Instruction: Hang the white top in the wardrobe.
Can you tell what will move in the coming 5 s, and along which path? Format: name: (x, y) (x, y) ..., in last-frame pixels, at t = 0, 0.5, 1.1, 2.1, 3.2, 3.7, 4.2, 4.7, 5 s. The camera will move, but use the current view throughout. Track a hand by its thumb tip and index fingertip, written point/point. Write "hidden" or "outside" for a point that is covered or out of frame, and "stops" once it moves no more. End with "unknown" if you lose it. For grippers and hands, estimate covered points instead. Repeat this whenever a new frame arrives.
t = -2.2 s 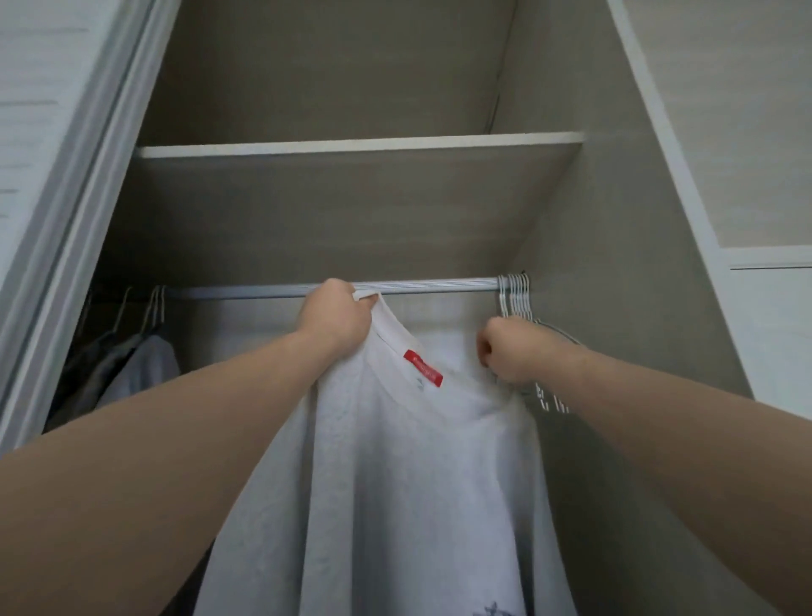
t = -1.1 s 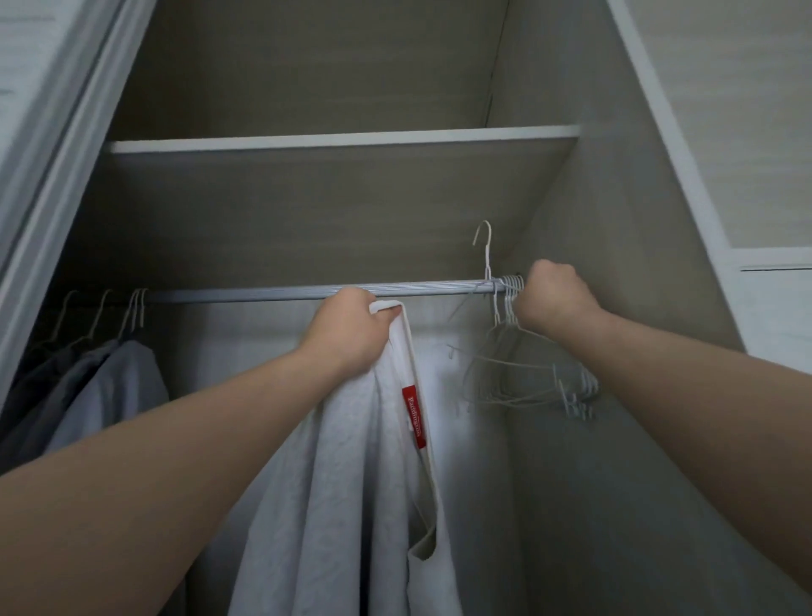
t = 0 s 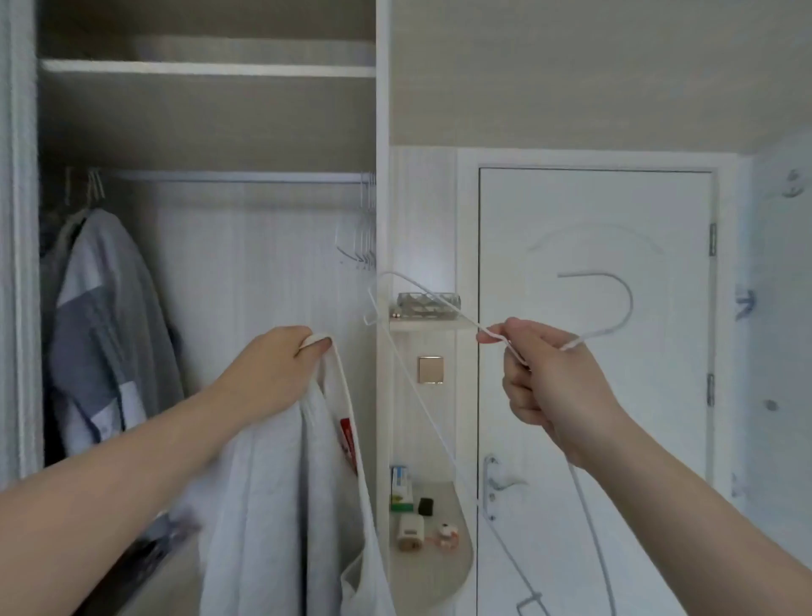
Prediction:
white sweatshirt with red label: (294, 508) outside hidden hidden hidden hidden hidden hidden hidden
white wire hanger: (520, 400) outside hidden hidden outside outside outside outside outside
left hand: (325, 335)/(298, 364) (378, 577)/outside outside outside outside outside outside outside outside
right hand: (507, 325)/(485, 344) outside outside outside outside outside outside outside outside

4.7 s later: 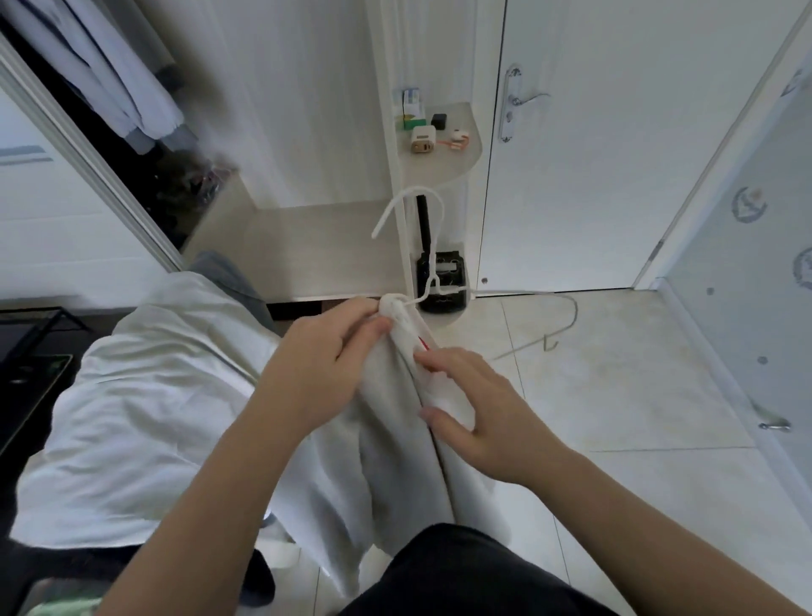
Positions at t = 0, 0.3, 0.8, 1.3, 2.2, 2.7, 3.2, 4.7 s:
white sweatshirt with red label: (387, 451) (382, 471) (366, 477) (369, 490) (458, 461) (443, 463) (429, 453) (437, 445)
white wire hanger: (438, 311) (421, 335) (382, 353) (366, 391) (500, 381) (497, 367) (490, 355) (415, 321)
left hand: (385, 318)/(390, 324) (376, 351)/(376, 376) (333, 372)/(340, 377) (321, 415)/(332, 424) (359, 370)/(384, 355) (364, 359)/(363, 362) (370, 362)/(377, 355) (309, 329)/(313, 333)
right hand: (424, 406)/(416, 357) (415, 415)/(432, 410) (454, 452)/(450, 435) (486, 385)/(497, 391) (479, 359)/(499, 396) (480, 360)/(510, 391) (474, 338)/(500, 372) (539, 377)/(549, 391)

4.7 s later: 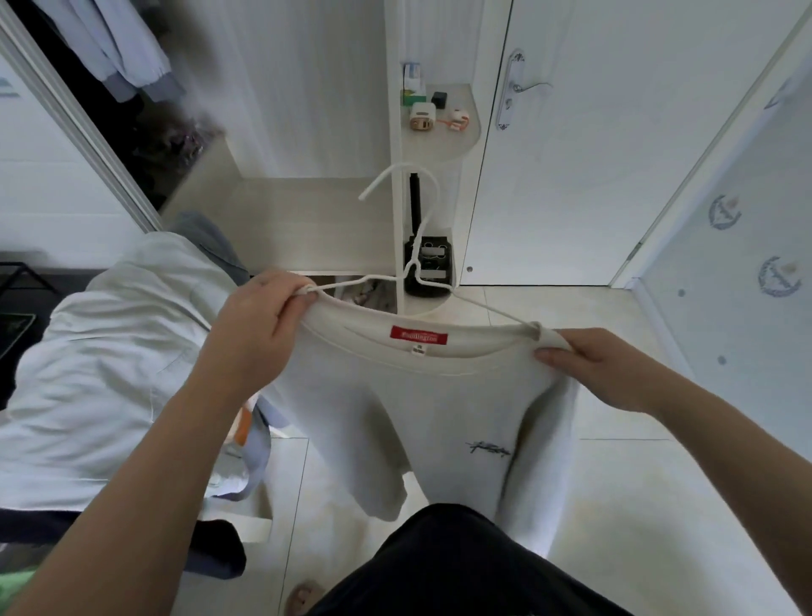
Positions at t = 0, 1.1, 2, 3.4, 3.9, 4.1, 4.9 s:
white sweatshirt with red label: (431, 413) (420, 409) (436, 404) (298, 121) outside outside outside
white wire hanger: (416, 290) (416, 288) (472, 259) outside outside outside outside
left hand: (308, 290)/(311, 294) (321, 294)/(324, 303) (334, 250)/(318, 270) outside outside outside outside
right hand: (534, 352)/(541, 368) (567, 285)/(551, 304) (538, 273)/(548, 304) outside outside outside outside

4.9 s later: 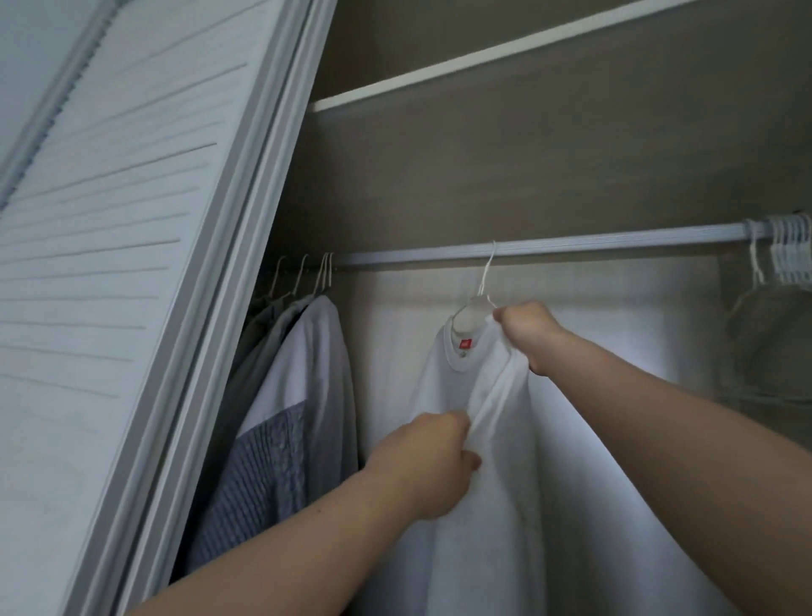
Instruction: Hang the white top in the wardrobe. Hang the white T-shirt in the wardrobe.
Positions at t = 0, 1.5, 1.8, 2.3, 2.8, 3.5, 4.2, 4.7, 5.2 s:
white sweatshirt with red label: (482, 483) (312, 489) (326, 506) outside hidden hidden hidden hidden hidden
white wire hanger: (480, 305) (346, 318) (364, 315) (376, 264) hidden hidden hidden hidden hidden
left hand: (478, 450)/(454, 452) (285, 429)/(281, 428) (293, 447)/(294, 429) unknown
right hand: (496, 318)/(495, 324) (324, 335)/(328, 341) (327, 346)/(343, 329) unknown

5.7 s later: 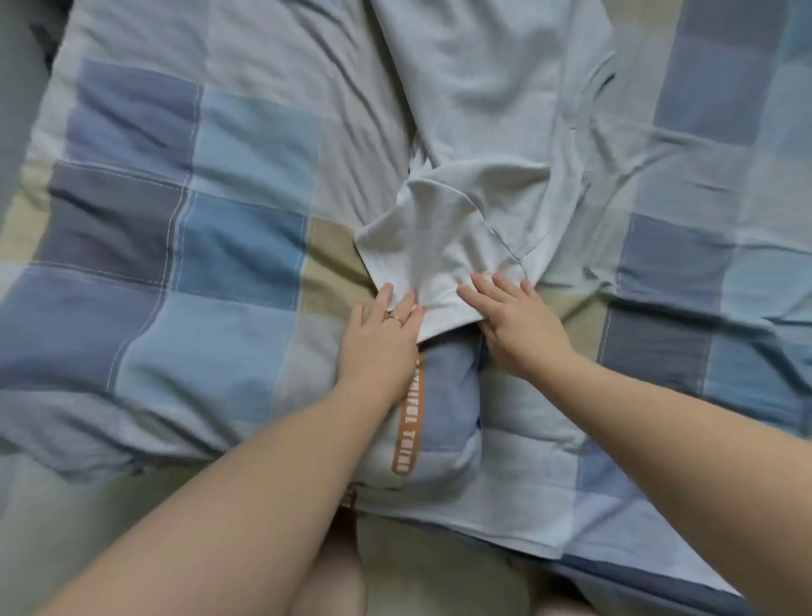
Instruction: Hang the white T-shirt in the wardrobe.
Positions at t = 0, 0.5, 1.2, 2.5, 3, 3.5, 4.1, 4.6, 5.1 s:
white T-shirt: (488, 140) (486, 216) (511, 211) (505, 251) (485, 287) hidden hidden hidden hidden
left hand: (412, 338)/(419, 297) (455, 438)/(444, 448) (383, 27)/(333, 15) (377, 200)/(375, 195) unknown
right hand: (485, 321)/(465, 292) (498, 461)/(490, 425) (420, 15)/outside (450, 36)/(464, 51) unknown

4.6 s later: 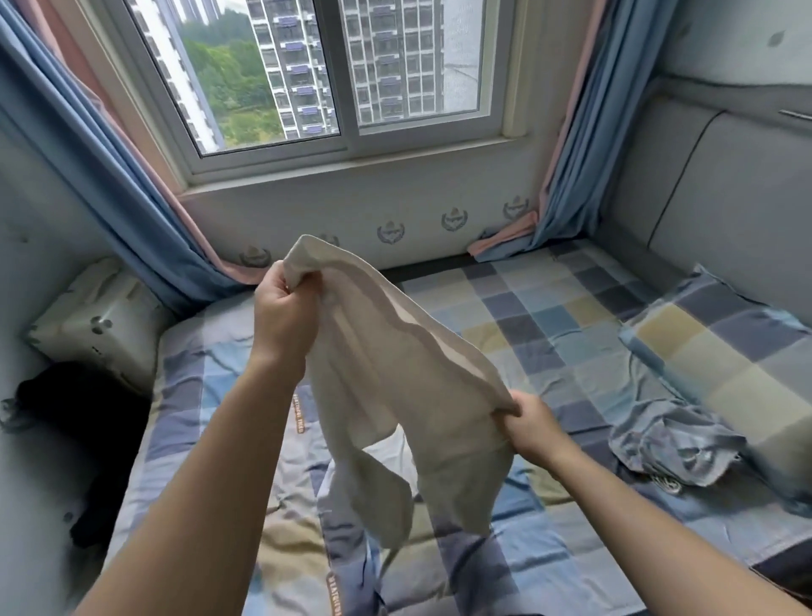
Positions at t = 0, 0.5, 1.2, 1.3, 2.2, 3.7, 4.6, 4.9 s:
white T-shirt: (406, 394) (478, 481) (429, 465) (417, 452) (496, 465) (428, 473) (454, 496) (452, 480)
left hand: (315, 277)/(322, 275) (481, 422)/(465, 397) (398, 366)/(410, 377) (385, 359)/(400, 373) (473, 451)/(480, 461) (394, 420)/(401, 425) (448, 443)/(382, 364) (461, 422)/(456, 413)
right hand: (499, 416)/(494, 426) (467, 362)/(464, 361) (443, 441)/(442, 416) (438, 460)/(437, 433) (479, 324)/(467, 321) (444, 485)/(450, 404) (415, 374)/(434, 396) (417, 353)/(436, 376)

